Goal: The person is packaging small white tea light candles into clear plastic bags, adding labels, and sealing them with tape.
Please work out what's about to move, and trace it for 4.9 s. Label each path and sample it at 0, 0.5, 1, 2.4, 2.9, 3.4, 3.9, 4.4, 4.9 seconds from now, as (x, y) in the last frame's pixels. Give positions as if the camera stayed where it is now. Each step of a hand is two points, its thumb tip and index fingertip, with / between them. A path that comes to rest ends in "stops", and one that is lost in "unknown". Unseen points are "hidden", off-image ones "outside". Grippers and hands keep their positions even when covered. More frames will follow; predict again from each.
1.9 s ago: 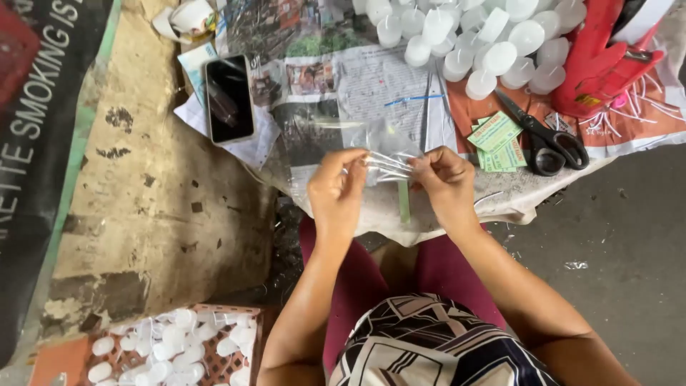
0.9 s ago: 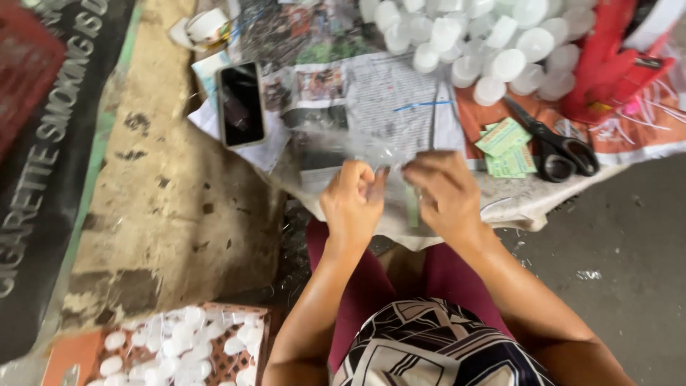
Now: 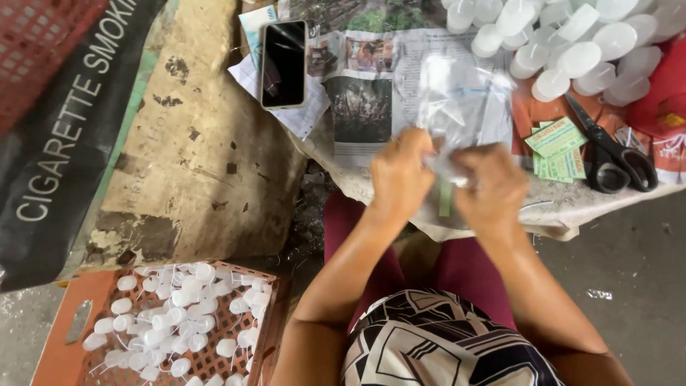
clear plastic bag: (461, 113) (462, 152) (447, 144) (460, 133) (453, 138) (461, 123) (457, 115) (463, 120) (468, 127)
white tea light candle: (580, 59) (580, 59) (580, 59) (580, 59) (574, 60) (457, 138) (469, 124) (469, 124) (470, 113)
left hand: (420, 148)/(427, 152) (469, 183)/(483, 176) (412, 120)/(409, 116) (432, 148)/(437, 152) (415, 155)/(440, 140) (432, 146)/(446, 128) (434, 153)/(463, 136) (447, 135)/(455, 116) (439, 138)/(452, 125)
right hand: (470, 171)/(453, 160) (465, 145)/(475, 131) (484, 156)/(487, 126) (464, 143)/(464, 113) (565, 74)/(591, 37) (459, 145)/(464, 129) (470, 139)/(480, 108) (471, 143)/(481, 106) (467, 147)/(492, 106)

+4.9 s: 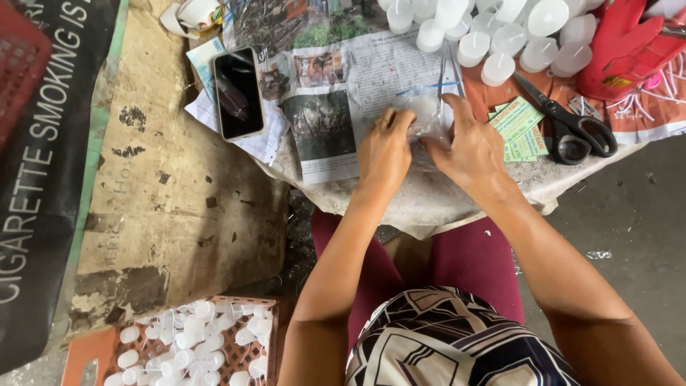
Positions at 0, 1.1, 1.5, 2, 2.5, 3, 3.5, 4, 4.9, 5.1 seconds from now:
clear plastic bag: (427, 123) (420, 127) (412, 131) (414, 124) (412, 118) (412, 117) (407, 118) (408, 123) (410, 117) (408, 113)
white tea light candle: (426, 109) (423, 100) (420, 102) (418, 104) (416, 101) (421, 108) (414, 100) stops
white tea light candle: (497, 69) (497, 69) (493, 66) (420, 146) (417, 124) (407, 115) (394, 107) stops
white tea light candle: (548, 16) (548, 16) (548, 16) (548, 16) (548, 16) (548, 16) (548, 16) (549, 16) (424, 134) (421, 134)
left hand: (402, 138)/(411, 124) (411, 138)/(396, 97) (398, 151)/(382, 125) (399, 137)/(394, 124) (395, 138)/(401, 136) (396, 144)/(393, 133) (394, 147)/(389, 138) (395, 142)/(386, 132) (400, 131)/(404, 126) (402, 131)/(402, 122)
right hand: (429, 143)/(444, 99) (460, 123)/(462, 81) (491, 80)/(504, 53) (423, 157)/(423, 134) (419, 138)/(423, 106) (424, 132)/(423, 100) (417, 147)/(403, 92) (535, 16)/(551, 10) (413, 155)/(437, 113) (409, 154)/(431, 114)

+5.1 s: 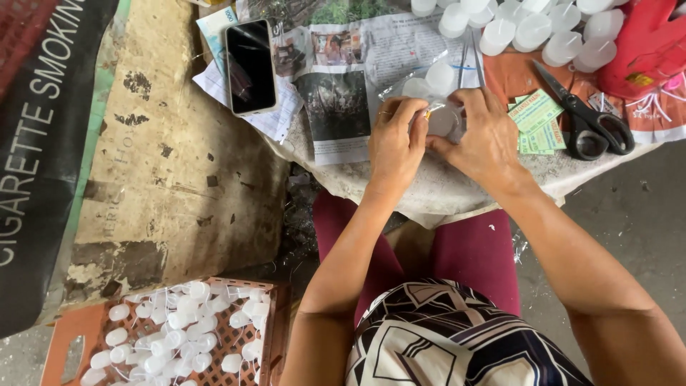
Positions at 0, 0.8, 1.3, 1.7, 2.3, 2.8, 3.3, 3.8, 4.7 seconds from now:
clear plastic bag: (432, 96) (433, 99) (436, 100) (439, 103) (435, 110) (433, 105) (423, 98) (423, 94) (406, 90)
white tea light candle: (441, 77) (446, 81) (448, 79) (447, 71) (445, 76) (443, 75) (431, 72) (431, 68) (427, 60)
white tea light candle: (417, 90) (422, 89) (424, 86) (423, 82) (420, 91) (418, 93) (411, 93) (410, 87) (401, 73)
white tea light candle: (442, 120) (445, 111) (448, 107) (447, 101) (447, 103) (445, 103) (440, 96) stops
white tea light candle: (496, 36) (496, 36) (496, 36) (496, 36) (503, 38) (461, 126) (433, 128) (433, 114) (411, 96)
left hand: (425, 115)/(425, 106) (438, 129)/(428, 116) (436, 126)/(429, 106) (446, 126)/(428, 94) (419, 133)/(415, 111) (419, 128)/(418, 115) (420, 124)/(413, 124) (416, 126)/(417, 116) (393, 139)/(398, 131)
right hand: (427, 140)/(456, 99) (463, 134)/(467, 101) (465, 132)/(473, 101) (503, 87)/(503, 59) (508, 51)/(507, 32) (453, 136)/(464, 110) (429, 137)/(435, 125) (434, 130)/(443, 92) (436, 114)/(416, 69)

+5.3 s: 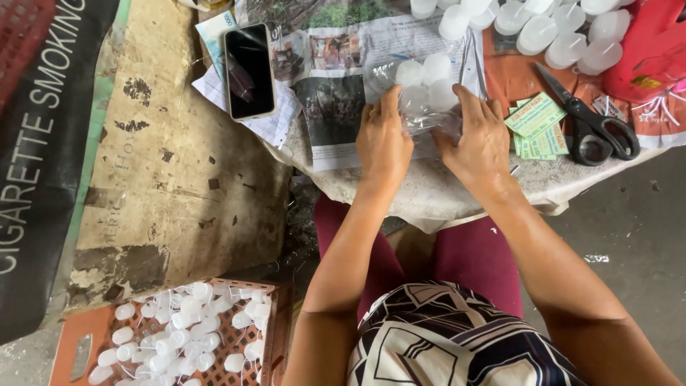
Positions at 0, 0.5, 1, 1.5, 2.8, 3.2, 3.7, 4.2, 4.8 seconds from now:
clear plastic bag: (416, 92) (428, 92) (422, 108) (423, 111) (418, 92) (421, 87) (423, 95) (418, 98) (417, 91)
white tea light candle: (436, 68) (447, 65) (441, 71) (438, 75) (434, 57) (434, 54) (436, 51) (427, 57) (427, 53)
white tea light candle: (409, 74) (419, 71) (414, 75) (411, 79) (405, 62) (406, 64) (406, 59) (400, 65) (400, 62)
white tea light candle: (442, 94) (453, 92) (444, 99) (443, 102) (438, 85) (438, 81) (441, 79) (435, 83) (435, 81)
white tea light candle: (414, 100) (424, 96) (416, 101) hidden (408, 86) (410, 85) (411, 86) (403, 92) (404, 87)
white tea light candle: (535, 35) (535, 35) (529, 39) (522, 52) (438, 112) (441, 108) (444, 106) (440, 109) (439, 103)
left hand: (400, 124)/(396, 90) (404, 126)/(399, 86) (391, 138)/(398, 119) (399, 121)/(413, 110) (415, 129)/(419, 110) (422, 124)/(416, 112) (424, 136)/(400, 99) (406, 131)/(397, 105) (407, 112)/(411, 109)
right hand: (440, 133)/(455, 87) (437, 146)/(452, 99) (508, 55)/(538, 29) (551, 61)/(536, 42) (441, 130)/(468, 89) (451, 133)/(458, 101) (520, 29)/(504, 10) unknown

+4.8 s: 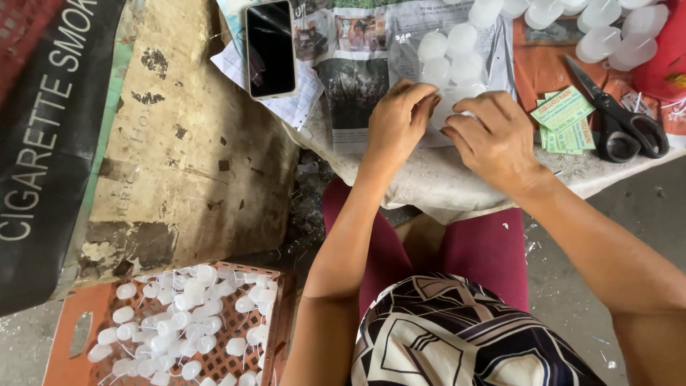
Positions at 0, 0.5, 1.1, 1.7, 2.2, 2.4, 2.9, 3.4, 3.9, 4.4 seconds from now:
white tea light candle: (462, 39) (461, 41) (458, 39) (461, 38) (460, 41) (461, 41) (460, 39) (456, 36) (449, 25) (448, 24)
white tea light candle: (433, 46) (431, 49) (430, 46) (430, 46) (431, 47) (432, 48) (431, 46) (428, 46) (423, 39) (422, 38)
white tea light candle: (467, 68) (466, 68) (466, 67) (467, 67) (467, 69) (468, 67) (467, 65) (465, 62) (462, 49) (462, 48)
white tea light candle: (469, 91) hidden hidden (474, 92) (474, 95) (479, 93) (475, 90) (474, 87) (476, 72) (477, 71)
white tea light candle: (446, 113) (447, 109) (441, 98) (443, 97) (445, 91) (445, 91) (445, 91) (446, 91) (446, 80) (446, 86)
white tea light candle: (485, 12) (485, 12) (485, 12) (488, 10) (493, 81) (496, 119) (484, 123) (478, 115) (483, 99) (484, 100)
white tea light candle: (598, 44) (598, 44) (598, 44) (598, 44) (598, 44) (598, 44) (598, 44) (598, 44) (598, 44) (593, 30)
left hand: (434, 99)/(438, 97) (428, 124)/(434, 101) (421, 137)/(428, 116) (426, 134)/(427, 118) (453, 116)/(456, 105) (455, 104)/(458, 106) (461, 116)/(465, 114) (467, 136)/(456, 110) (473, 125)/(459, 102) (444, 133)/(431, 101)
right hand: (446, 125)/(451, 118) (449, 124)/(452, 92) (446, 111)/(442, 71) (484, 17)/outside unknown

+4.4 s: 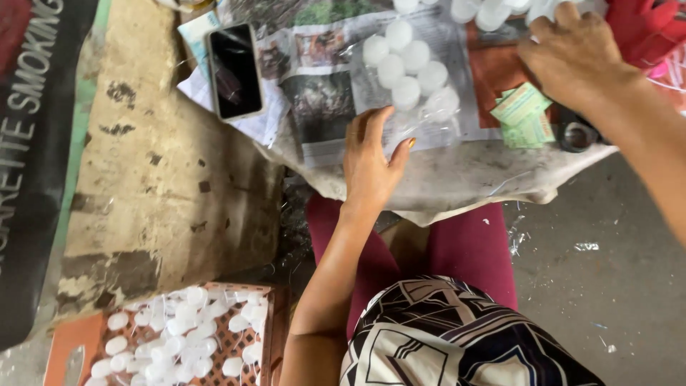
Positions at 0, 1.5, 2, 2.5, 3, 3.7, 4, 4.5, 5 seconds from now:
clear plastic bag: (409, 84) (401, 81) (397, 80) (403, 74) (404, 69) (408, 81) (407, 80) (404, 74) (404, 74)
white tea light candle: (405, 93) (401, 86) (397, 86) (396, 87) (397, 80) stops
white tea light candle: (541, 27) (411, 113) (404, 112) hidden hidden (404, 111) stops
white tea light candle: hidden hidden hidden hidden hidden hidden outside (461, 150) (438, 130)
left hand: (409, 139)/(392, 109) (406, 143)/(407, 137) (391, 159)/(393, 151) (411, 134)/(420, 112) (438, 113)/(431, 103) (407, 147)/(385, 118) (405, 147)/(386, 122) (415, 132)/(419, 120) (423, 116)/(425, 122)
right hand: (546, 60)/(532, 50) (426, 122)/(434, 106) (438, 131)/(411, 82) (449, 125)/(449, 104) (452, 135)/(449, 116) (514, 7)/outside outside (462, 167)/(473, 124) (424, 147)/(437, 132)

